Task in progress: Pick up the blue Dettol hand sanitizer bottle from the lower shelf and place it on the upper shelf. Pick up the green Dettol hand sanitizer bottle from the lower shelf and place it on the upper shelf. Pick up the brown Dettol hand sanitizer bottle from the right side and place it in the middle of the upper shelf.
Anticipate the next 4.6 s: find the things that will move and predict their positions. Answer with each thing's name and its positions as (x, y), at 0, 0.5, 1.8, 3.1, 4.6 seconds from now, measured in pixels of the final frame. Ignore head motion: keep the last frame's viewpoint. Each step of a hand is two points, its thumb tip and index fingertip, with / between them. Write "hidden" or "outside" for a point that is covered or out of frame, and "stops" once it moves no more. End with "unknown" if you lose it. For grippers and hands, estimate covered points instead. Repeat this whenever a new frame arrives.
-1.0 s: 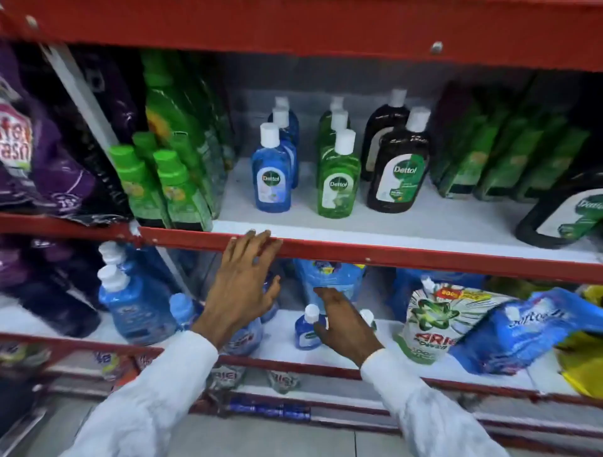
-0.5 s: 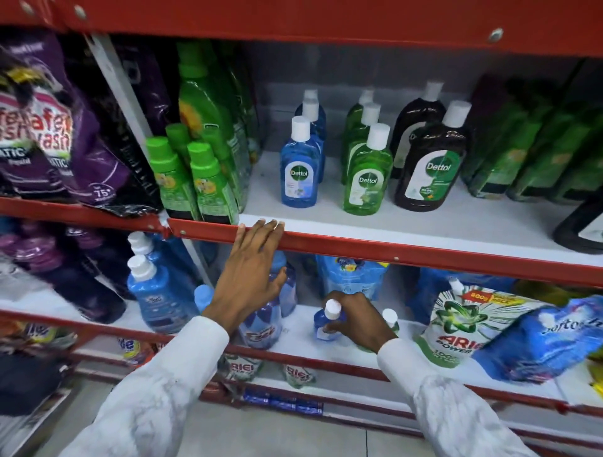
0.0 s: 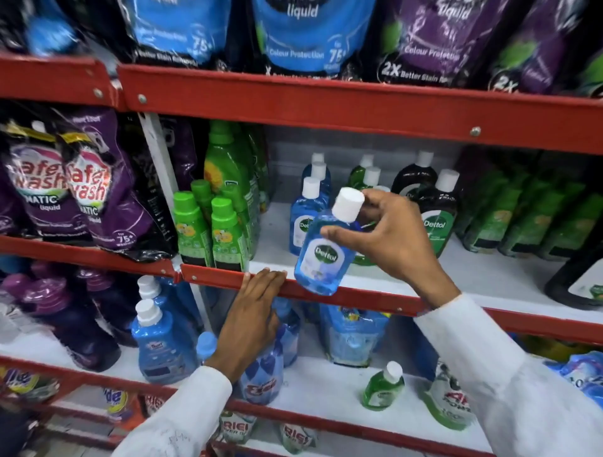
blue Dettol bottle: (327, 247) (297, 239) stops
green Dettol bottle: (383, 388) (383, 388) (387, 380) (373, 247) (373, 247)
large brown Dettol bottle: (580, 276) (580, 276) (580, 276) (580, 276) (473, 248)
left hand: (272, 312)/(283, 273) (269, 310)/(283, 271) (340, 319)/(345, 284) (345, 324)/(346, 285) (404, 337)/(414, 298)
right hand: (323, 235)/(337, 208) (288, 226)/(300, 210) (364, 380)/(392, 371) (363, 247)/(411, 240) (419, 252)/(474, 250)

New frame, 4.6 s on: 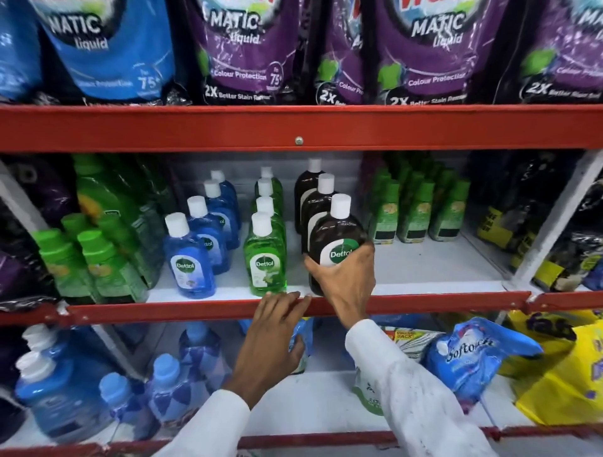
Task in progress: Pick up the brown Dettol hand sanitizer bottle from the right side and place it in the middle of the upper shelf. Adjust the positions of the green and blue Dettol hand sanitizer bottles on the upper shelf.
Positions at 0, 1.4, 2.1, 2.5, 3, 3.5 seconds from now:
blue Dettol bottle: (188, 259) (188, 259) (188, 259) (188, 259) (192, 260) (201, 259)
left hand: (301, 339)/(308, 299) (302, 285)/(296, 270) (253, 281)/(252, 267) (248, 285)/(243, 265) (183, 285)/(180, 266) (191, 283)/(186, 267)
right hand: (304, 255)/(356, 244) (369, 264)/(381, 250) (283, 281)/(284, 266) (284, 275)/(291, 260) (206, 279)/(212, 263) (213, 276)/(216, 264)

